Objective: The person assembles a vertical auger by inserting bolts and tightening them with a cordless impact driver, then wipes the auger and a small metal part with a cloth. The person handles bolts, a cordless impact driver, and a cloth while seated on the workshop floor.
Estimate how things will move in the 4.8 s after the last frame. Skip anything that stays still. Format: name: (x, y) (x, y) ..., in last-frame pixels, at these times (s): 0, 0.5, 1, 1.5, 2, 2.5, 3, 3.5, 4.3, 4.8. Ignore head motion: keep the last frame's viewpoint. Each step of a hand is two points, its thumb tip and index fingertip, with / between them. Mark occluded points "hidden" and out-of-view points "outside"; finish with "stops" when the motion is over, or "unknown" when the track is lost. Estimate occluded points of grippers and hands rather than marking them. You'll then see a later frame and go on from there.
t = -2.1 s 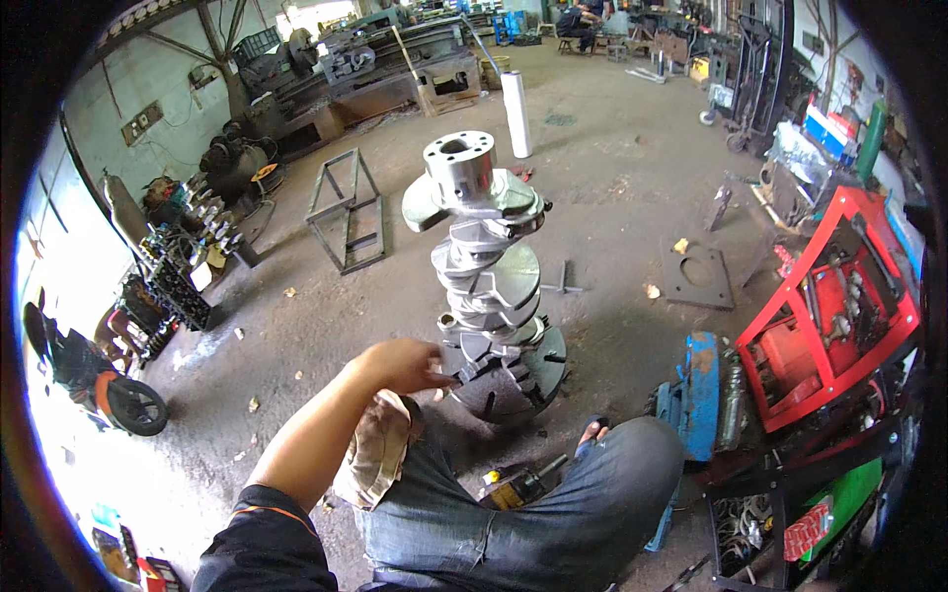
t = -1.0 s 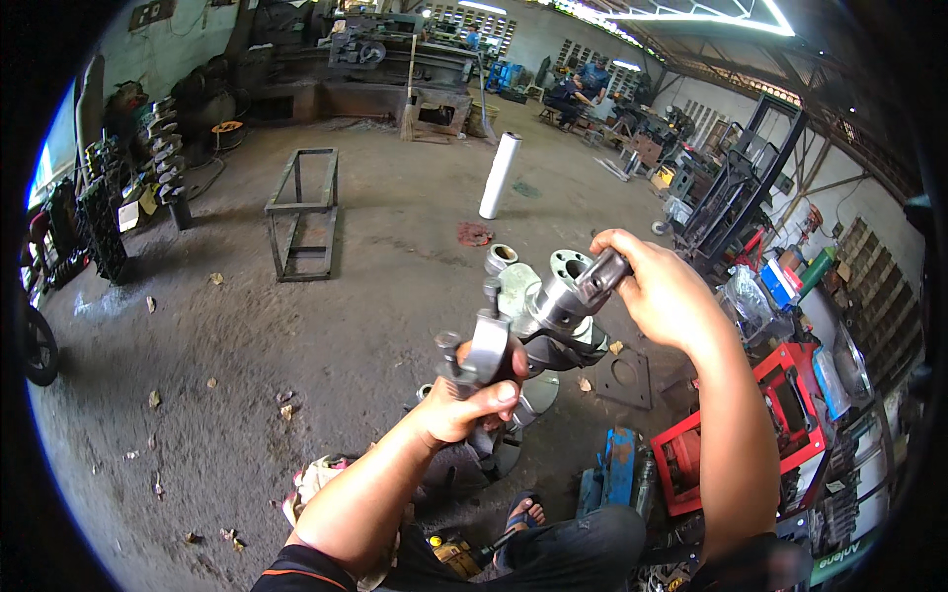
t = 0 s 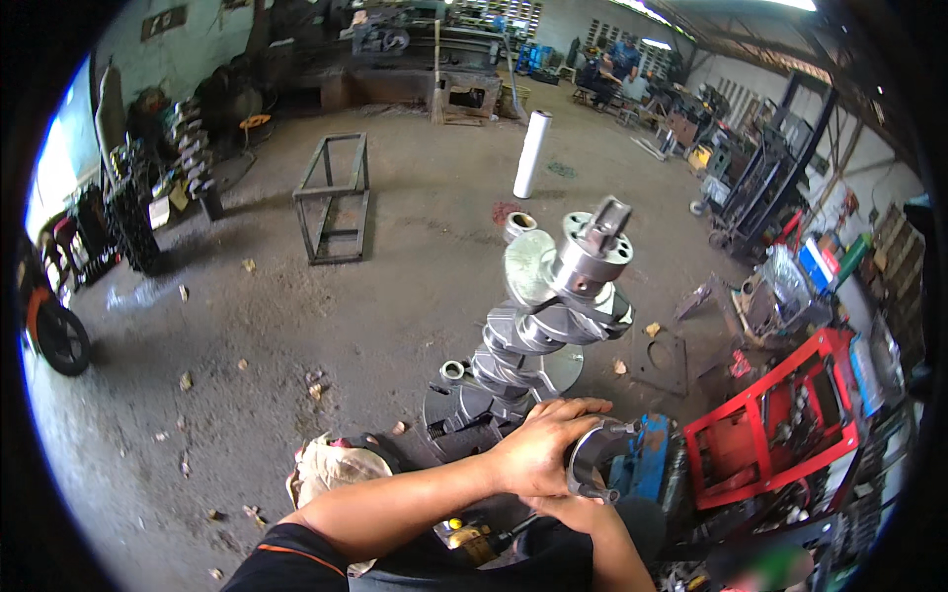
steel connecting rod with two bolts: (590, 466) (607, 474) (603, 476) stops
small steel nut: hidden (627, 422) (616, 428) (619, 430) (614, 429) (609, 432) stops
left hand: (589, 497)/(607, 419) (601, 472)/(612, 405) (610, 432)/(621, 418) (614, 433)/(624, 423) (612, 432)/(621, 413) (611, 436)/(621, 420) (608, 438)/(620, 422) (607, 431)/(626, 422) (607, 434)/(615, 420) (614, 432)/(618, 420)
right hand: (526, 495)/(541, 457) (579, 458)/(579, 464) (571, 466)/(573, 479) (571, 467)/(574, 480) (568, 467)/(575, 479) (562, 468)/(569, 481) stops

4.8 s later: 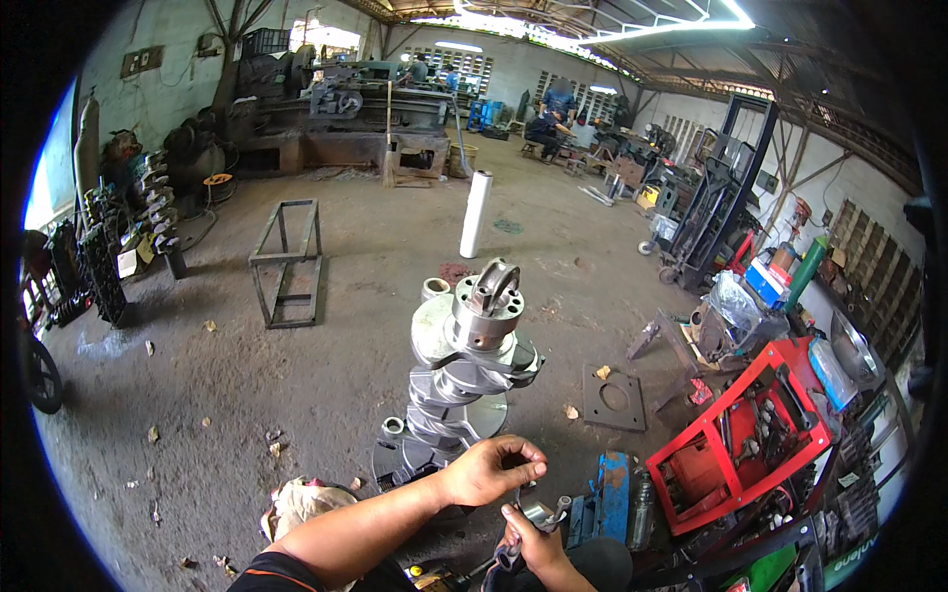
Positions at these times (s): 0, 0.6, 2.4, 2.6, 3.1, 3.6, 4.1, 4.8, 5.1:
left hand: (540, 472)/(546, 461) (539, 470)/(549, 456) (559, 511)/(567, 495) (558, 509)/(559, 490) (555, 514)/(563, 496) (558, 510)/(565, 500) (556, 509)/(563, 501) (558, 497)/(554, 503) (558, 503)/(554, 504)

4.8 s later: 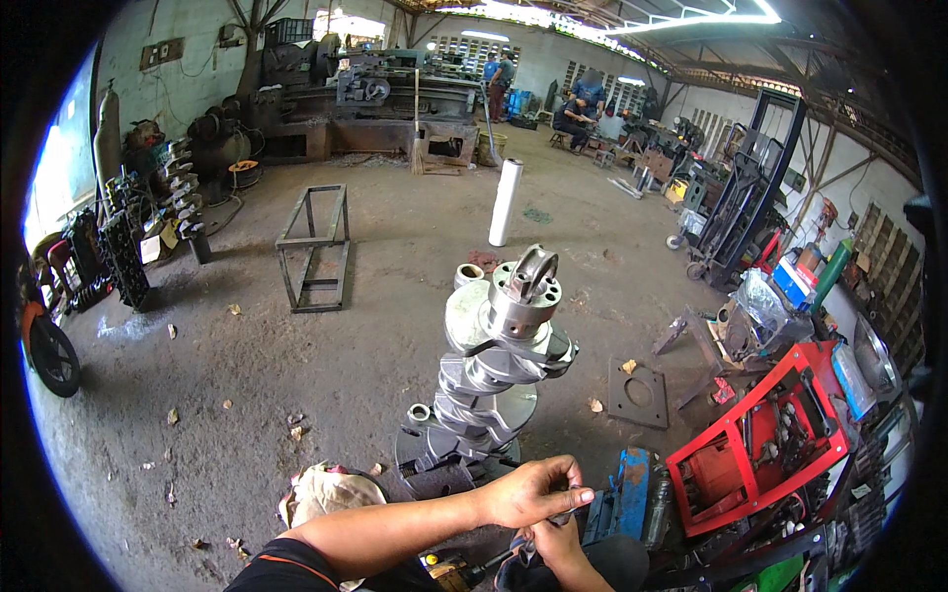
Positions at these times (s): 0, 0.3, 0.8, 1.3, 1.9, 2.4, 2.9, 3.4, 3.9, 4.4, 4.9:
right hand: (523, 507)/(529, 510) (526, 508)/(530, 511) (526, 507)/(529, 509) (528, 506)/(532, 503) (527, 508)/(531, 507) (526, 507)/(534, 497) (525, 505)/(537, 492) (525, 507)/(533, 503) (522, 510)/(531, 498) (524, 506)/(530, 505) (522, 508)/(529, 508)

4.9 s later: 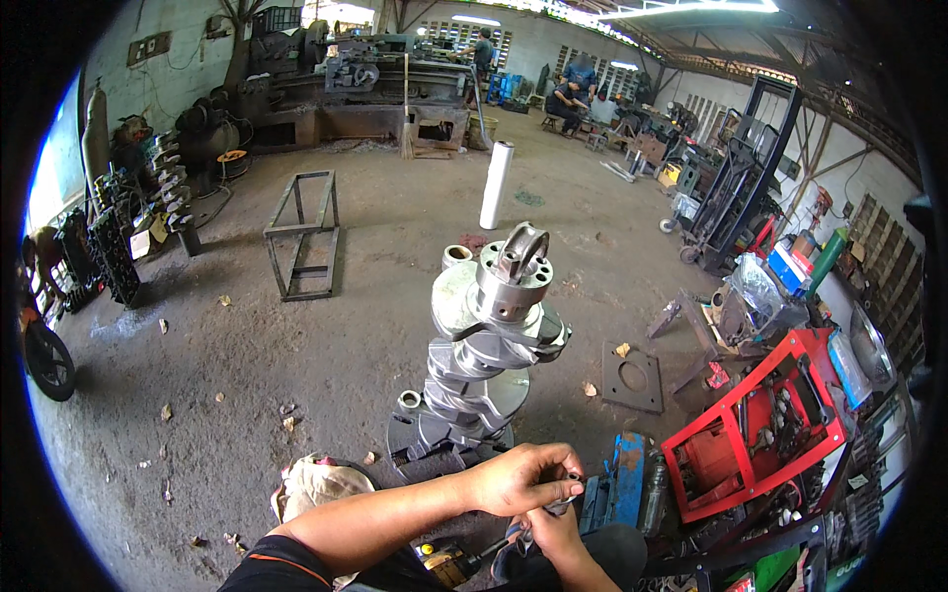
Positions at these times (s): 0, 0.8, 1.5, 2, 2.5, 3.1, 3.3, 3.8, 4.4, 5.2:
small steel nut: (573, 477) (571, 476) (572, 479) (574, 475) (554, 437) (456, 309) stops
left hand: (577, 488)/(574, 481) (578, 493)/(569, 480) (575, 484)/(573, 476) (576, 485)/(575, 480) (549, 449)/(546, 418) (455, 300)/(443, 286) (393, 288)/(394, 276) (421, 262)/(423, 262) (433, 272)/(441, 265) (324, 540)/(314, 497)
right hand: (516, 497)/(524, 496) (517, 498)/(524, 489) (519, 498)/(526, 487) (520, 497)/(525, 498) (520, 493)/(525, 507) (516, 497)/(523, 509) (521, 497)/(527, 509) (521, 496)/(525, 511) (519, 495)/(526, 512) (558, 569)/(533, 502)

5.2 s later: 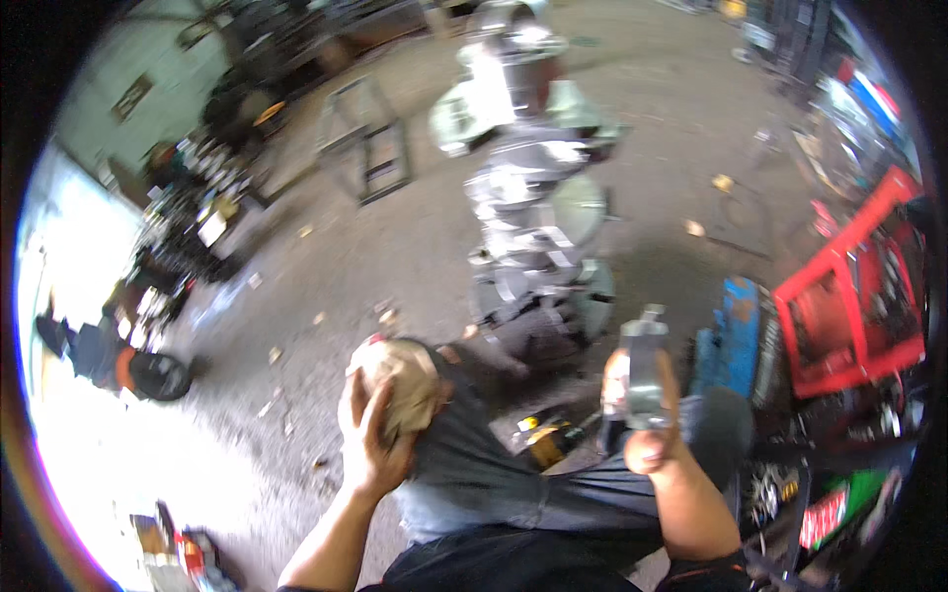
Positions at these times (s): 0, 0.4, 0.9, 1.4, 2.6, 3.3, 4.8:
steel connecting rod with two bolts: (641, 377) (651, 390) (638, 423) (608, 450) (596, 421) (585, 418) (587, 455)
beige and maroon cloth rag: (397, 385) (332, 387) (415, 391) (548, 405) (584, 414) (559, 396) (526, 434)
left hand: (402, 428)/(383, 382) (276, 379)/(312, 356) (435, 434)/(416, 387) (481, 435)/(504, 451) (613, 387)/(617, 385) (550, 399)/(557, 386) (547, 464)/(571, 401)
right hand: (634, 456)/(617, 358) (666, 459)/(626, 382) (611, 501)/(608, 394) (561, 520)/(586, 407) (569, 450)/(570, 392) (553, 483)/(562, 393) (637, 491)/(544, 421)

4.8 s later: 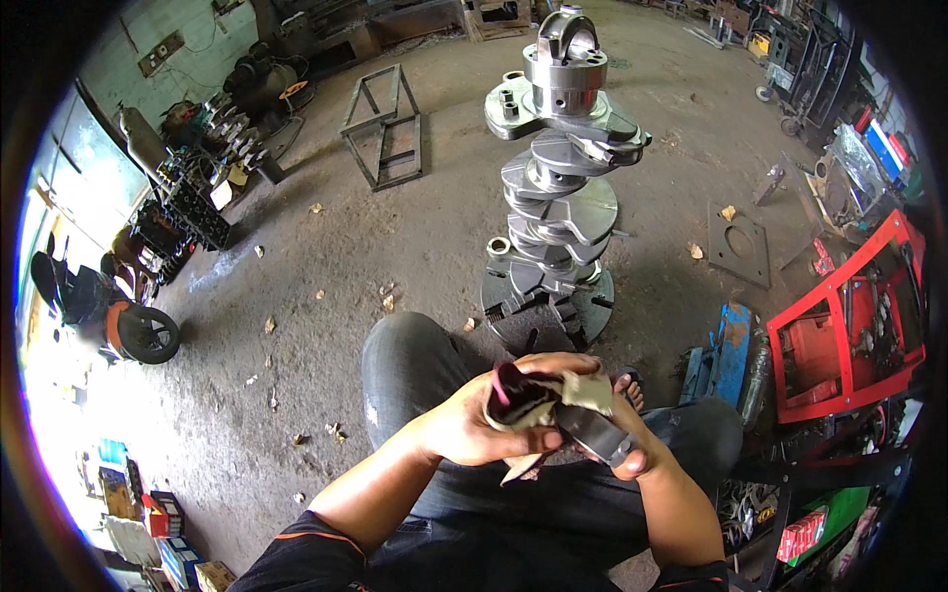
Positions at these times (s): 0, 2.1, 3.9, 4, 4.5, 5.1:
steel connecting rod with two bolts: (591, 431) (616, 454) (581, 422) (583, 427) (613, 432) (640, 395)
beige and maroon cloth rag: (536, 403) (513, 412) (560, 488) (538, 494) (555, 441) (545, 441)
left hand: (553, 436)/(580, 375) (508, 439)/(519, 390) (552, 498)/(596, 449) (521, 504)/(562, 466) (539, 455)/(574, 411) (535, 464)/(558, 410)
right hand: (641, 464)/(549, 399) (695, 457)/(576, 472) (553, 495)/(577, 410) (555, 501)/(579, 408) (577, 508)/(603, 399) (673, 468)/(619, 360)

